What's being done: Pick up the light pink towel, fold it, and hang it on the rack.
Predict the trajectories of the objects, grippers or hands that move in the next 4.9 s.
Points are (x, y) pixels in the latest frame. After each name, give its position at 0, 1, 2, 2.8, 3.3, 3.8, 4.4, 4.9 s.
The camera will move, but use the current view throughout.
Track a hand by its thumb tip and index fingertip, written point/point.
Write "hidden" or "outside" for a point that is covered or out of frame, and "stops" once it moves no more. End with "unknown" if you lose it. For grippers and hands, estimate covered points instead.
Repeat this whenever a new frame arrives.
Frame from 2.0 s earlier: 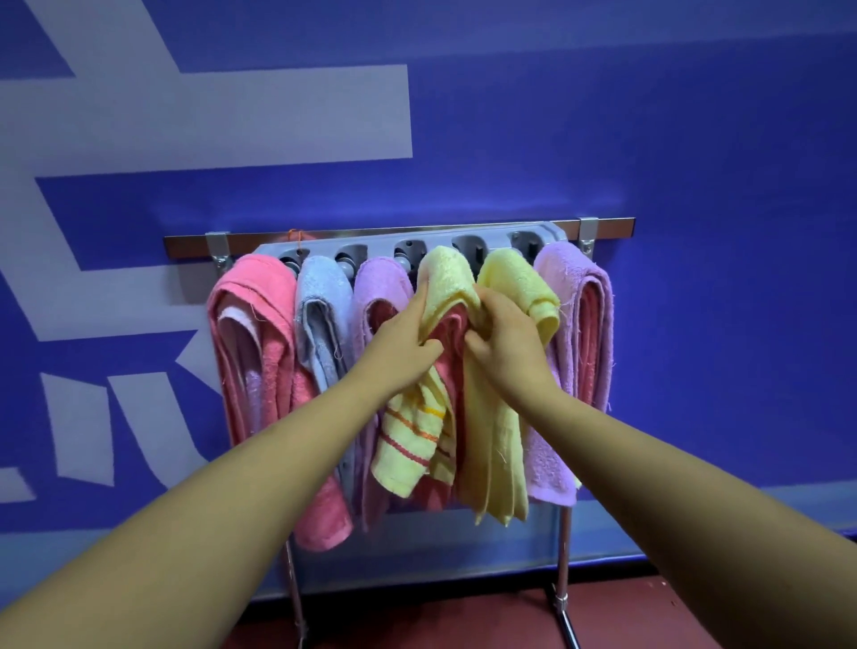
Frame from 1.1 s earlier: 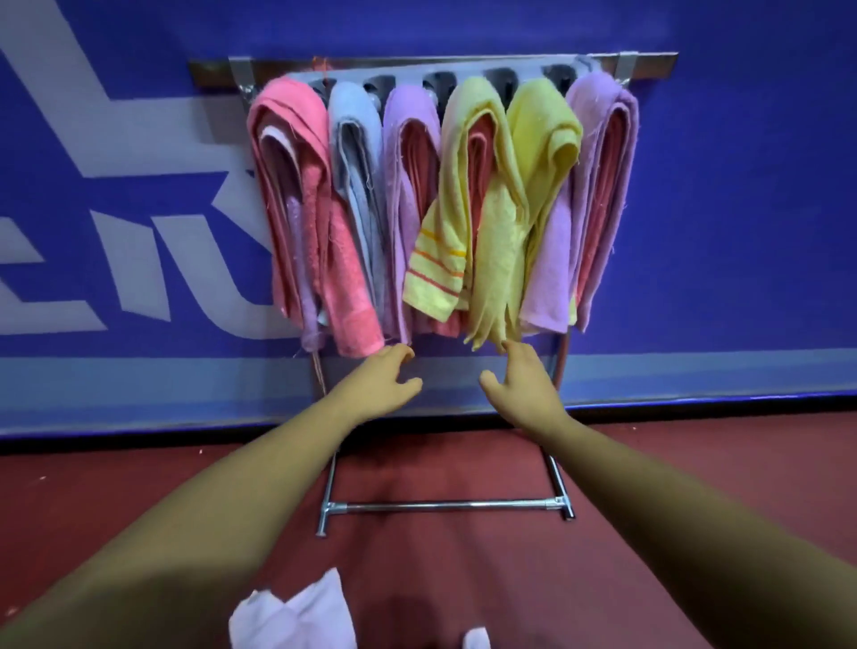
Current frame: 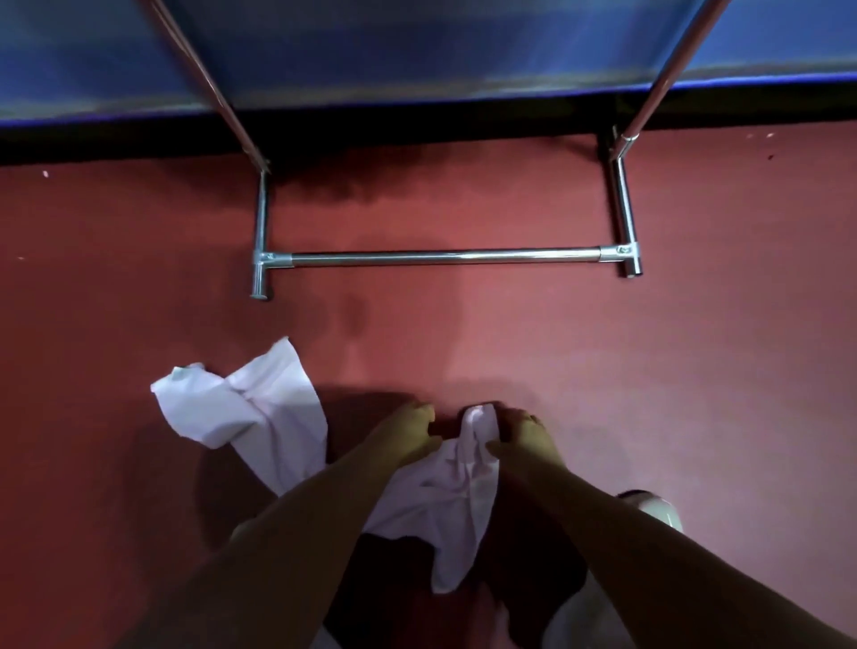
left hand: (444, 440)/(428, 427) (480, 179)/(464, 177) unknown
right hand: (490, 453)/(495, 422) (484, 209)/(455, 213) unknown

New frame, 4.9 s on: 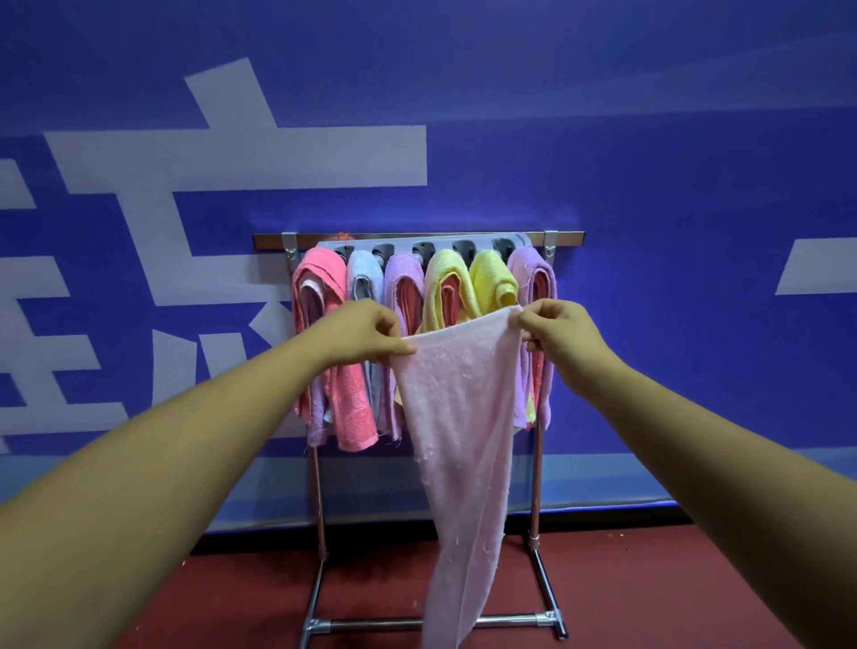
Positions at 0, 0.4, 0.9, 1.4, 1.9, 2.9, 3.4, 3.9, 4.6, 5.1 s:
light pink towel: (463, 462) (456, 461) (464, 461) (465, 480) (436, 479) (457, 460) (449, 461) (445, 470) (429, 490) (452, 488)
left hand: (416, 349)/(391, 355) (411, 319)/(400, 313) (426, 328)/(428, 321) (460, 327)/(469, 328) (463, 309)/(456, 312) (452, 321)/(449, 317) (426, 294)/(419, 297) (442, 372)/(444, 368) (421, 352)/(427, 345) (438, 373)/(448, 360)
right hand: (512, 314)/(517, 333) (523, 308)/(531, 319) (516, 296)/(514, 297) (504, 313)/(501, 310) (465, 316)/(459, 312) (482, 302)/(481, 300) (457, 353)/(451, 352) (469, 321)/(469, 320) (453, 368)/(444, 361) (463, 350)/(458, 359)

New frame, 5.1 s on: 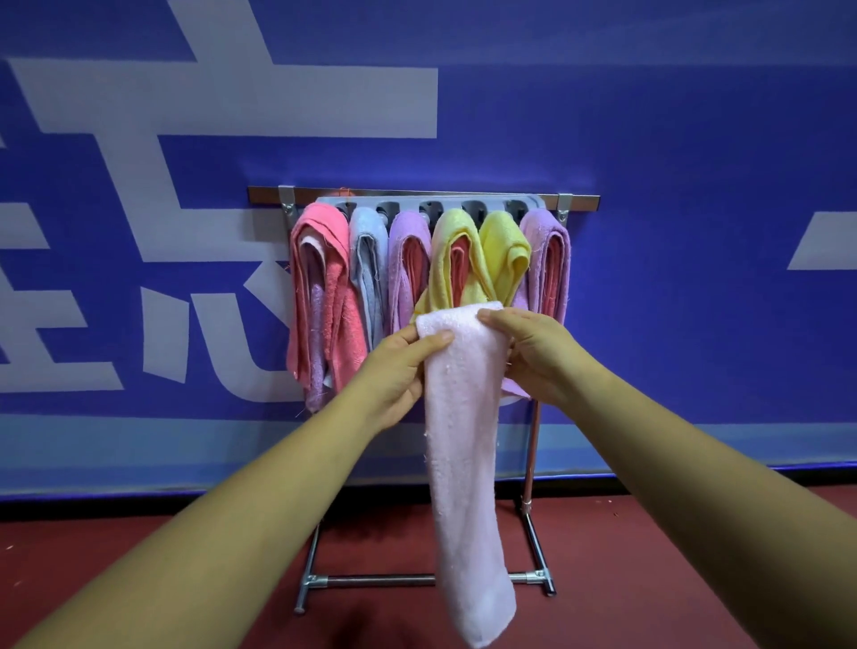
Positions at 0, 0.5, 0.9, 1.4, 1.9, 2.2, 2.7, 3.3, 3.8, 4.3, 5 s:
light pink towel: (463, 455) (454, 446) (463, 450) (446, 441) (465, 451) (447, 451) (486, 451) (476, 446) (463, 423) (568, 405) (586, 306)
left hand: (451, 337)/(461, 324) (436, 312)/(446, 302) (453, 358)/(456, 353) (445, 329)/(452, 320) (453, 349)/(456, 334) (461, 349)/(464, 334) (458, 368)/(465, 363) (472, 372)/(474, 356) (480, 340)/(512, 334) (534, 316)/(542, 305) (588, 218)/(584, 210)
right hand: (478, 313)/(471, 323) (465, 350)/(459, 352) (469, 323)/(474, 334) (471, 351)/(469, 354) (477, 336)/(468, 342) (468, 359)/(467, 367) (483, 338)/(480, 339) (493, 370)/(486, 363) (502, 323)/(479, 330) (559, 315)/(550, 320) (614, 214)/(612, 225)

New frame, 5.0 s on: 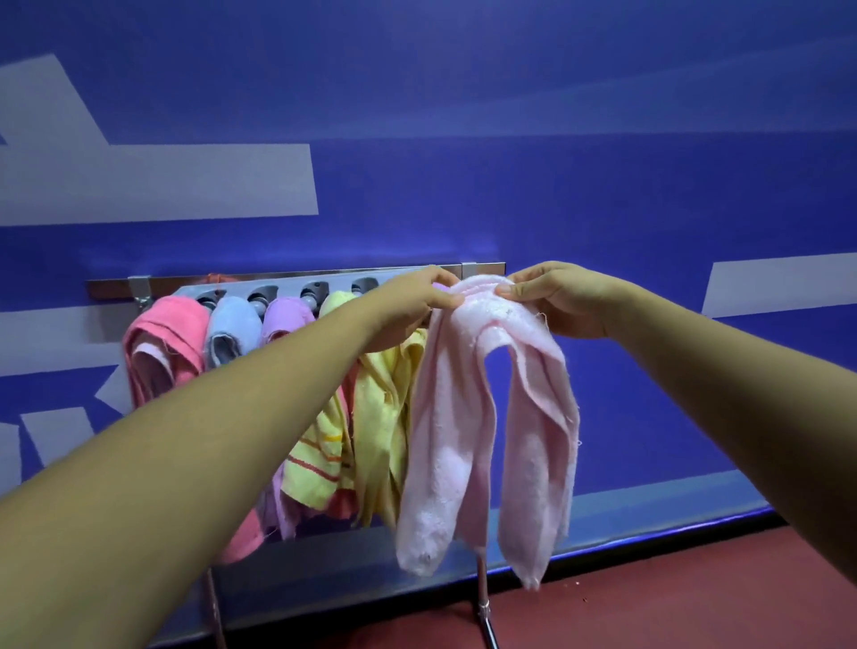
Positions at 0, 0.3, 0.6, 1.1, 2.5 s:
light pink towel: (482, 408) (470, 376) (450, 376) (445, 389) (443, 398)
left hand: (467, 305)/(467, 294) (447, 302)/(449, 287) (436, 285)/(433, 274) (432, 298)/(434, 289) (475, 339)/(427, 304)
right hand: (500, 296)/(498, 309) (469, 290)/(474, 302) (459, 278)/(462, 285) (458, 302)/(469, 296) (481, 312)/(455, 324)

